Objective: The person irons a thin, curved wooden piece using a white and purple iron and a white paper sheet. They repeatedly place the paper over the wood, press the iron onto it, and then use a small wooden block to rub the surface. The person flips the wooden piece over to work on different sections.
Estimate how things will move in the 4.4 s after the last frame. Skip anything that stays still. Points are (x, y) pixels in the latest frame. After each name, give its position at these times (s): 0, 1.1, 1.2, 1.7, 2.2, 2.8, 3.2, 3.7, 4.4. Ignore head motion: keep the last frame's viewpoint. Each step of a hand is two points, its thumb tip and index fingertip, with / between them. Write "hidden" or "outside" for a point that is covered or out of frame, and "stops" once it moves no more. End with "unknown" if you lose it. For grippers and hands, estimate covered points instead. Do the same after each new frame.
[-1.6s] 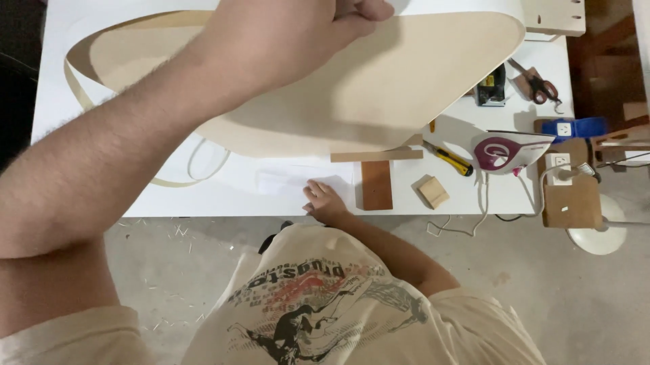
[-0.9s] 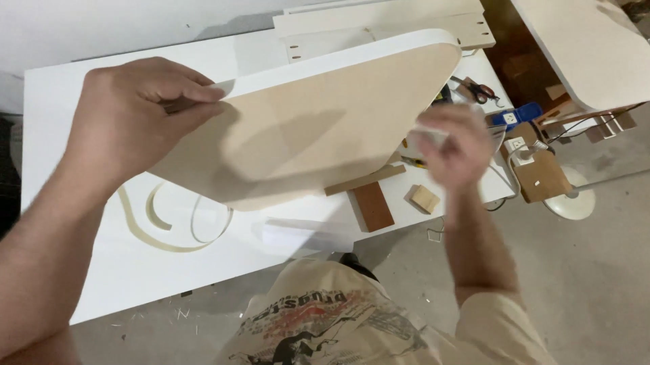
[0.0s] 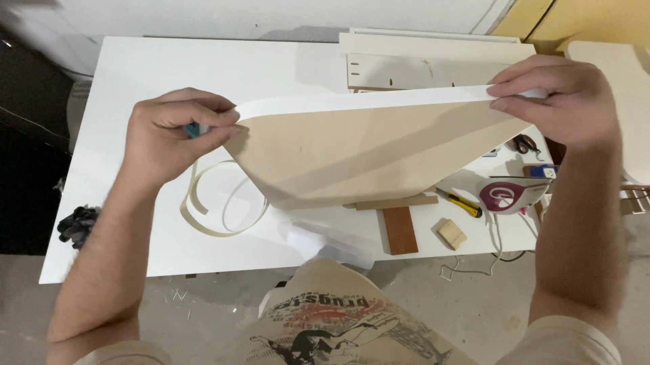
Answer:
rounded wooden panel: (350, 150) (350, 156) (351, 158) (347, 165) (355, 163) (410, 153) (435, 160) (418, 156) (397, 152)
white edge banding strip: (366, 99) (351, 105) (337, 106) (350, 110) (366, 103) (410, 100) (492, 98) (437, 97) (362, 96)
white paper sheet: (327, 245) (327, 245) (327, 245) (327, 245) (327, 245) (327, 245) (327, 245) (321, 253) (598, 149)
left hand: (238, 131)/(232, 125) (236, 133)/(229, 128) (237, 134)/(230, 128) (301, 119)/(300, 111) (297, 119)/(290, 118) (333, 104)/(329, 98) (490, 109)/(486, 103) unknown
right hand: (492, 101)/(495, 89) (371, 114)/(366, 104) (351, 117)/(345, 107) (335, 126)/(325, 112) (395, 114)/(394, 93) (490, 109)/(508, 99) (495, 112)/(508, 102) (337, 285)/(334, 249) (544, 208)/(550, 184)

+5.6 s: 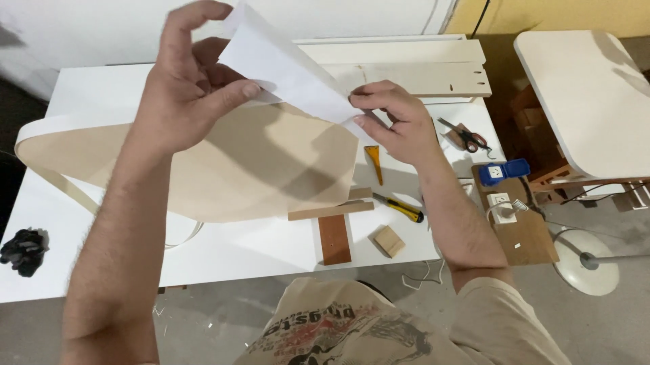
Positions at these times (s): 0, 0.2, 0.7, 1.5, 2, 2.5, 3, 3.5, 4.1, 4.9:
rounded wooden panel: (218, 162) (217, 162) (220, 159) (246, 160) (234, 159) (230, 158) (221, 157) (214, 145) (208, 141) (229, 161)
white edge banding strip: (122, 116) (121, 115) (125, 114) (248, 101) (265, 93) (308, 84) (289, 83) (331, 77) (331, 80) (294, 95)
white paper sheet: (289, 73) (290, 72) (298, 77) (315, 93) (321, 88) (383, 68) (436, 56) (469, 56) (429, 67) (387, 103)
white and purple iron: (431, 198) (431, 198) (431, 198) (450, 196) (479, 108) (422, 95) (428, 127) (440, 112) (424, 108) (429, 86)
left hand: (259, 86)/(224, 20) (251, 87)/(222, 62) (243, 71)/(246, 85) (258, 71)/(259, 85) (273, 70)/(270, 89) (288, 88)/(294, 74) (288, 96)/(294, 84) (291, 91)/(302, 87) (290, 97)/(298, 89) (288, 105)/(289, 59)
right hand: (356, 117)/(353, 102) (356, 117)/(353, 103) (393, 121)/(397, 94) (447, 208)/(453, 209) (522, 127)/(506, 127) (450, 92)/(440, 98) (453, 80)/(443, 107) (436, 59)/(433, 93) (437, 52)/(437, 86) (453, 75)/(457, 83)

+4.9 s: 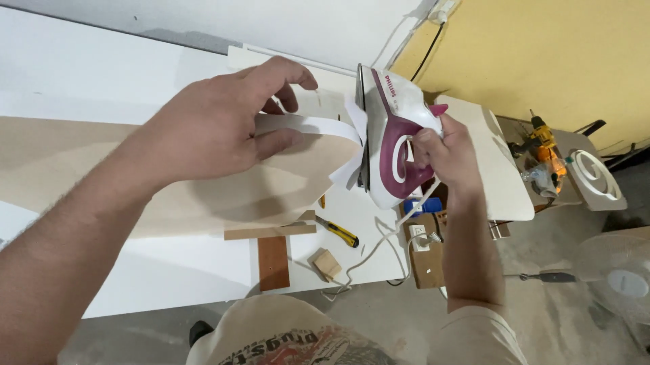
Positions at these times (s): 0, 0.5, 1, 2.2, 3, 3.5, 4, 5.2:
rounded wooden panel: (188, 182) (181, 181) (193, 184) (157, 167) (155, 194) (160, 197) (162, 198) (171, 199)
white edge banding strip: (279, 123) (302, 122) (301, 118) (173, 116) (301, 123) stops
white paper sheet: (353, 142) (381, 117) (365, 108) (369, 98) (381, 92) (378, 94) (374, 98) (348, 106)
white and purple iron: (396, 137) (390, 159) (387, 142) (391, 145) (405, 145) (407, 147) (413, 137) (414, 124)
left hand: (292, 141)/(301, 93) (292, 137)/(299, 130) (333, 172)/(331, 126) (398, 97)/(353, 100) (278, 135)/(283, 129) (283, 134)/(286, 128) (284, 134)/(286, 131) (286, 134)/(292, 132)
right hand: (423, 135)/(424, 142) (416, 135)/(412, 152) (412, 131)/(408, 145) (421, 139)/(409, 155) (430, 127)/(418, 155) (434, 136)/(420, 146) (440, 132)/(429, 143) (437, 123)/(454, 114)

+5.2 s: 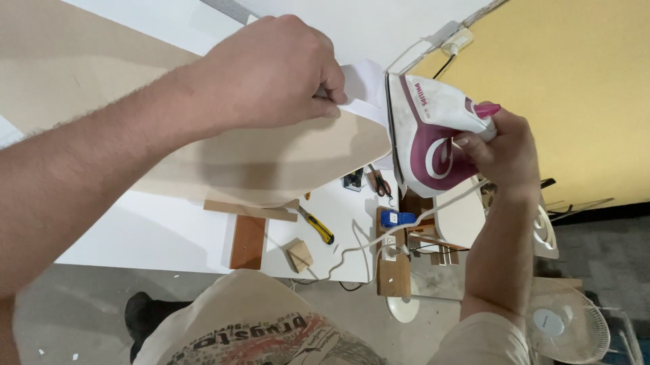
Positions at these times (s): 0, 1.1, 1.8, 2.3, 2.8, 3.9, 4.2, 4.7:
rounded wooden panel: (198, 142) (178, 137) (171, 142) (169, 139) (169, 140) (164, 138) (162, 143) (165, 146)
white edge banding strip: (347, 104) (325, 97) (334, 93) (332, 93) (331, 98) (319, 94) stops
white paper sheet: (374, 101) (363, 107) (395, 91) (403, 91) (372, 101) (353, 107) (354, 107) (355, 97)
white and purple iron: (432, 134) (437, 130) (436, 130) (437, 135) (442, 128) (440, 117) (442, 116) (433, 123)
left hand: (329, 108)/(333, 108) (304, 95)/(315, 96) (308, 97)/(314, 95) (306, 97)/(314, 92) (314, 101)/(319, 96) (298, 91)/(301, 101) (294, 88)/(305, 98) (297, 98)/(302, 101)
right hand: (455, 137)/(467, 134) (466, 131)/(474, 107) (456, 137)/(457, 151) (456, 141)/(453, 151) (465, 131)/(473, 108) (454, 114)/(468, 81) (453, 114)/(472, 77) (456, 127)/(469, 111)

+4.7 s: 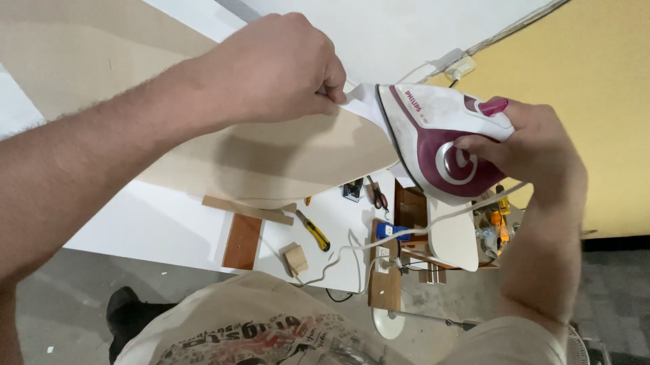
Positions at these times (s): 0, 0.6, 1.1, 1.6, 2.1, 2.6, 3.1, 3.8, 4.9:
rounded wooden panel: (198, 137) (203, 139) (207, 138) (214, 131) (208, 138) (198, 137) (197, 134) (199, 131) (195, 128)
white paper sheet: (371, 109) (416, 114) (436, 125) (434, 123) (395, 105) (375, 126) (368, 121) (363, 117) (357, 102)
white and purple iron: (442, 140) (448, 151) (425, 181) (417, 181) (439, 150) (449, 140) (447, 128) (442, 130) (434, 130)
left hand: (325, 104)/(327, 108) (330, 108)/(329, 109) (326, 106)/(324, 113) (323, 106)/(323, 112) (326, 111)/(328, 110) (325, 106)/(328, 105) (321, 102)/(327, 103) (321, 101)/(322, 102) (313, 94)/(314, 99)
right hand: (463, 145)/(476, 132) (467, 161)/(462, 174) (454, 162)/(430, 163) (442, 166)/(417, 182) (459, 154)/(465, 161) (466, 136)/(480, 114) (457, 125)/(467, 99) (447, 118)/(457, 105) (448, 120)/(466, 123)

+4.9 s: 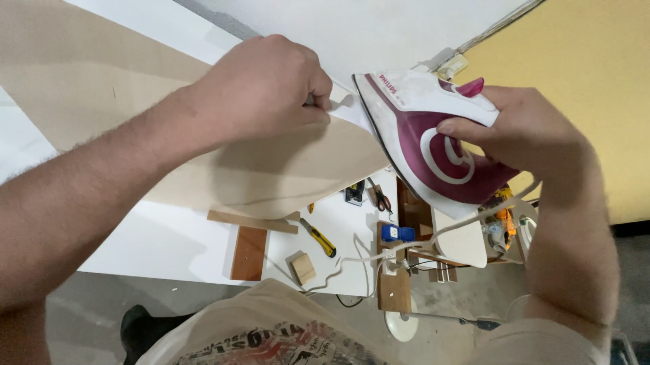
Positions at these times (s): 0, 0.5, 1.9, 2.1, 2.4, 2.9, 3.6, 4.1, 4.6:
rounded wooden panel: (203, 152) (244, 142) hidden (238, 154) (295, 172) (283, 170) (269, 161) (275, 157) (281, 160)
white edge banding strip: (335, 108) (341, 107) hidden (238, 100) (304, 127) (311, 128) (337, 125) (338, 123) (326, 124)
white paper sheet: (355, 114) (397, 123) hidden hidden hidden hidden hidden hidden hidden
white and purple iron: (432, 137) (435, 153) (371, 240) stops
small wooden block: (303, 269) (303, 269) (326, 270) (333, 260) (422, 217) (440, 193) (456, 154) (456, 168) (452, 177)
left hand: (312, 110)/(314, 115) (326, 118)/(318, 107) unknown
right hand: (444, 125)/(462, 127) (450, 161)/(443, 175) (299, 283)/(318, 266) (300, 271)/(314, 257) (361, 223)/(366, 190) (372, 201)/(383, 157) (380, 173)/(388, 141) (387, 187)/(393, 138) (384, 189)/(383, 147)

